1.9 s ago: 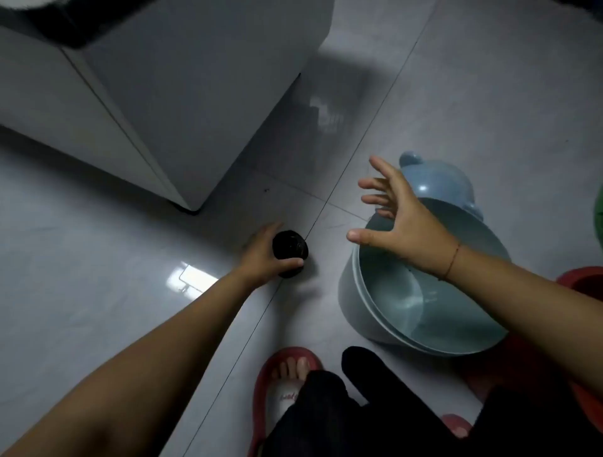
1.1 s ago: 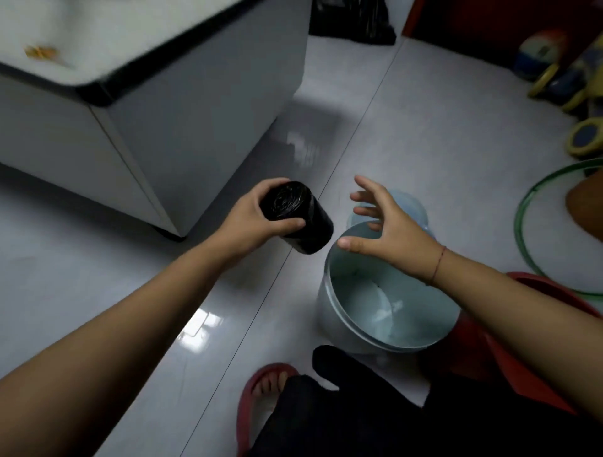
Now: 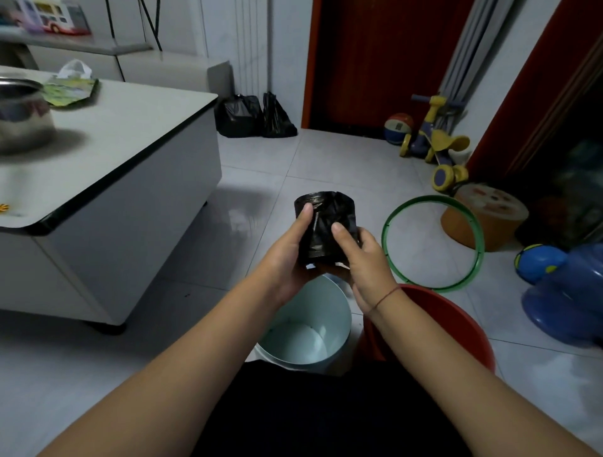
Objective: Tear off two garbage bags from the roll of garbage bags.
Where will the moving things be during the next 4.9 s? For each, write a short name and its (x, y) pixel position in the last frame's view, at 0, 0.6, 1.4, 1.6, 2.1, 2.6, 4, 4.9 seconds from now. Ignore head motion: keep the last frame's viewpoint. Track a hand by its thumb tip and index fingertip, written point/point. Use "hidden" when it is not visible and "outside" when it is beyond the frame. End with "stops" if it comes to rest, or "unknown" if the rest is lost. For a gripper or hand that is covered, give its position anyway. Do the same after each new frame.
roll of black garbage bags: (325, 227) (319, 230) (312, 243) (312, 248) (314, 232) (314, 246) (313, 250) (316, 252)
black garbage bag: hidden hidden (338, 235) (373, 220) (370, 241) (387, 211) (384, 230) (378, 245)
left hand: (315, 208)/(338, 222) (299, 202)/(327, 217) (307, 210)/(328, 229) (318, 225)/(324, 240) (319, 221)/(334, 228) (323, 225)/(336, 234) (320, 222)/(338, 236) (325, 229)/(339, 236)
right hand: (333, 224)/(331, 229) (322, 237)/(326, 216) (346, 234)/(342, 227) (375, 212)/(368, 205) (336, 234)/(328, 240) (349, 227)/(347, 233) (337, 231)/(334, 239) (345, 236)/(342, 235)

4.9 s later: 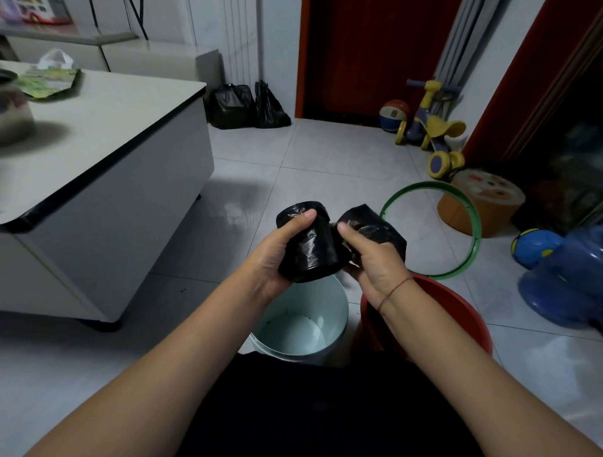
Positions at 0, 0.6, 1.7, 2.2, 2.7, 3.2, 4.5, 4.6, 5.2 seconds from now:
roll of black garbage bags: (309, 241) (315, 236) (309, 239) (303, 240) (316, 236) (376, 272) (348, 228) (339, 221) (343, 231)
black garbage bag: (372, 233) (381, 225) (387, 225) (401, 275) (478, 403) (463, 401) (475, 410) (475, 410) hidden
left hand: (318, 217)/(332, 224) (326, 222)/(325, 213) (316, 222)/(315, 215) (310, 221)/(312, 217) (331, 219)/(337, 221) (396, 254)/(402, 257) (346, 180)/(368, 205) (338, 178)/(366, 203) (348, 184)/(365, 209)
right hand: (338, 224)/(336, 223) (353, 213)/(358, 214) (371, 206)/(362, 213) (394, 259)/(382, 272) (488, 446)/(486, 445) (499, 452)/(491, 442) (472, 175)/(471, 183) (499, 166)/(498, 172) (440, 200)/(435, 211)

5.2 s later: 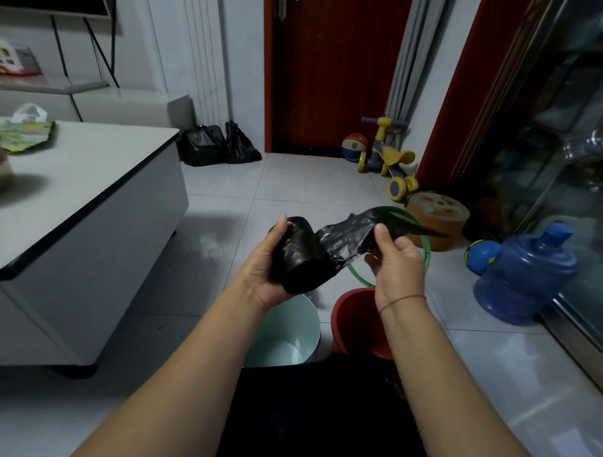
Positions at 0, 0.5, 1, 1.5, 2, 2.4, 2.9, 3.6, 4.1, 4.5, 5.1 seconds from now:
roll of black garbage bags: (301, 254) (298, 261) (302, 260) (296, 262) (297, 264) (301, 260) (303, 260) (307, 250) (304, 254) (305, 249) (276, 244)
black garbage bag: (367, 231) (375, 255) (354, 250) (372, 245) (367, 253) (361, 252) (356, 259) (372, 249) (364, 249) (376, 252) (396, 253)
left hand: (299, 217)/(319, 235) (295, 220)/(320, 243) (295, 220)/(317, 242) (293, 220)/(312, 243) (295, 221)/(314, 243) (303, 224)/(318, 243) (311, 234)/(320, 244) (320, 232)/(315, 231) (314, 234)/(326, 244) (323, 246)/(318, 238) (292, 241)/(286, 232)
right hand: (374, 224)/(370, 233) (346, 236)/(345, 248) (329, 248)/(332, 258) (374, 234)/(367, 250) (349, 235)/(346, 253) (340, 240)/(337, 246) (336, 242)/(335, 248) (354, 235)/(358, 242) (331, 235)/(334, 240) (349, 231)/(343, 248) (369, 225)/(360, 237)

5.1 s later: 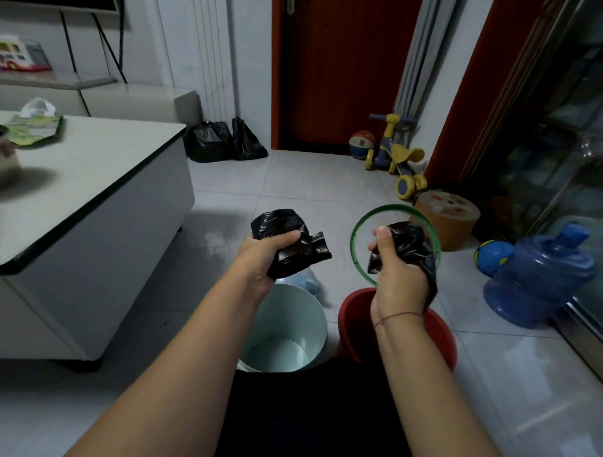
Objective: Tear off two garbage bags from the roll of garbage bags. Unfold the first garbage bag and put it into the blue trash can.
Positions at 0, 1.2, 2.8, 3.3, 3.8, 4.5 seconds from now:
roll of black garbage bags: (284, 242) (189, 357) hidden hidden hidden hidden
black garbage bag: (411, 253) (307, 276) (342, 246) hidden hidden (297, 258)
left hand: (301, 239)/(294, 229) (201, 358)/(179, 344) (313, 158)/(315, 165) unknown
right hand: (382, 223)/(373, 235) (295, 262)/(294, 268) (369, 351)/(379, 345) unknown

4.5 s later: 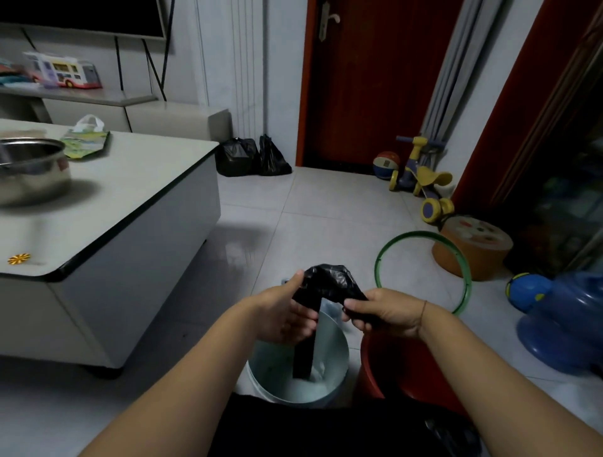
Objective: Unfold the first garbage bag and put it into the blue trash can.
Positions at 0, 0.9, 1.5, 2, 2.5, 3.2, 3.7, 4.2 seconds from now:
black garbage bag: (325, 285) (332, 271) (318, 258) (316, 263) (340, 272) (328, 281) (322, 302) (328, 296)
left hand: (304, 269)/(315, 318) (318, 192)/(318, 199) (298, 148)/(297, 154) (301, 151)/(301, 143) (343, 212)/(343, 210) (331, 221)/(335, 228) (341, 234)/(345, 234) (345, 234)/(349, 240)
right hand: (341, 303)/(344, 319) (344, 373)/(350, 387) (342, 382)/(347, 388) (357, 362)/(354, 351) (350, 206)/(354, 213) (334, 237)/(353, 231) (348, 232)/(343, 235) (342, 233)/(342, 231)

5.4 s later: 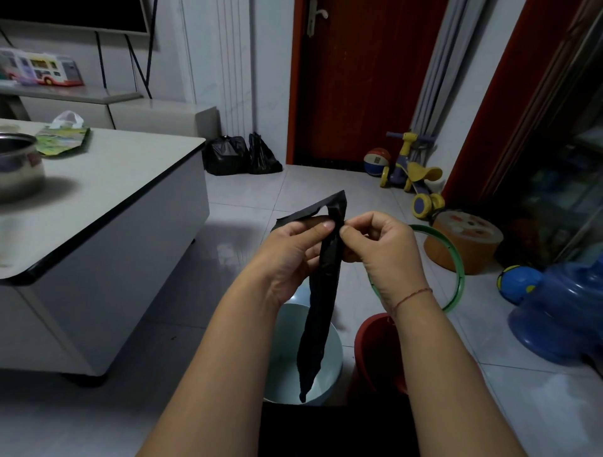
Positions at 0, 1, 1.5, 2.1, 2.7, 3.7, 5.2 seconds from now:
black garbage bag: (323, 287) (325, 298) (334, 271) (355, 252) (331, 259) (355, 275) (316, 281)
left hand: (333, 226)/(338, 223) (338, 226)/(344, 227) (328, 220)/(330, 219) (320, 223)/(336, 220) (284, 229)/(298, 230) (362, 272)/(357, 270) (336, 230)/(337, 244)
right hand: (340, 225)/(341, 227) (339, 226)/(341, 228) (358, 217)/(354, 223) (372, 222)/(371, 222) (377, 224)/(372, 227) (405, 211)/(380, 206) (332, 239)/(331, 241)

